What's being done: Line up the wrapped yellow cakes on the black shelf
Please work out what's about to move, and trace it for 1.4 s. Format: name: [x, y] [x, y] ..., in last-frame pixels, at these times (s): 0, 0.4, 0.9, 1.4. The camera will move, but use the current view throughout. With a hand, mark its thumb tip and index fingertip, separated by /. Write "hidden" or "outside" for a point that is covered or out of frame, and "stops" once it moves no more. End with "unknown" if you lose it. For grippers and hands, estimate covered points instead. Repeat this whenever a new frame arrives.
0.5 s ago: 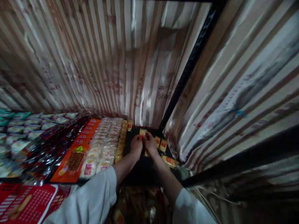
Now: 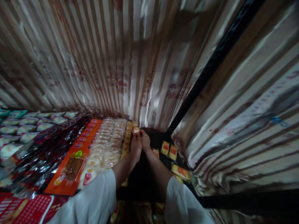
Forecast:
right hand: [138, 134]/[137, 131] [137, 133]/[137, 131] [137, 134]/[137, 134] [153, 142]/[151, 139]

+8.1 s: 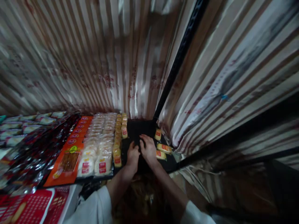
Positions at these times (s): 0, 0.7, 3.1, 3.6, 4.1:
wrapped yellow cake with red label: [161, 155] [145, 162] hidden [124, 136] [124, 136]
wrapped yellow cake with red label: [164, 148] [164, 148] [164, 148] [152, 153] [141, 169]
right hand: [142, 140]/[139, 136] [149, 164]/[148, 155] [135, 138]/[134, 133] [156, 157]/[151, 150] [146, 172]/[137, 161]

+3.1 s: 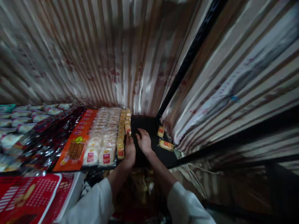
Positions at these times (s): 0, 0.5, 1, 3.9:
wrapped yellow cake with red label: [166, 146] [155, 148] [144, 163] [128, 135]
right hand: [138, 134]/[138, 129] [158, 153]/[154, 146] [148, 166]/[140, 155] [149, 190]/[146, 185]

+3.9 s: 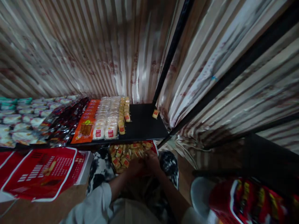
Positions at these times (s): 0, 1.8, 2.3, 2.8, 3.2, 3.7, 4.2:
wrapped yellow cake with red label: hidden hidden [138, 151] [137, 138] [136, 129] [130, 120] [129, 121]
right hand: [146, 156]/[144, 153] [138, 144]/[137, 143] [140, 148]/[139, 144] [136, 143]/[136, 139] [136, 130]/[135, 127] [131, 123]/[130, 119] [131, 121]/[130, 118]

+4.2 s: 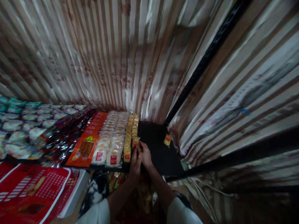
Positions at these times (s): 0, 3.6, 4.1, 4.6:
left hand: [139, 155]/[137, 148] [126, 184]/[128, 179] [130, 190]/[133, 186] [136, 192]/[137, 187]

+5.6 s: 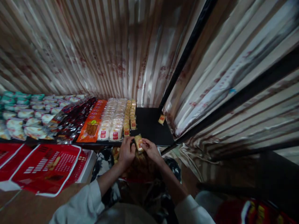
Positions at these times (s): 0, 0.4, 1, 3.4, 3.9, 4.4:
wrapped yellow cake with red label: [139, 143] [136, 131] [134, 127] stops
left hand: [132, 144]/[134, 138] [136, 144]/[139, 137] [137, 139]/[135, 132] [127, 151]/[130, 149] [126, 155]/[128, 153] [134, 160]/[134, 156]
right hand: [140, 144]/[138, 140] [138, 134]/[138, 131] [135, 129]/[135, 125] unknown

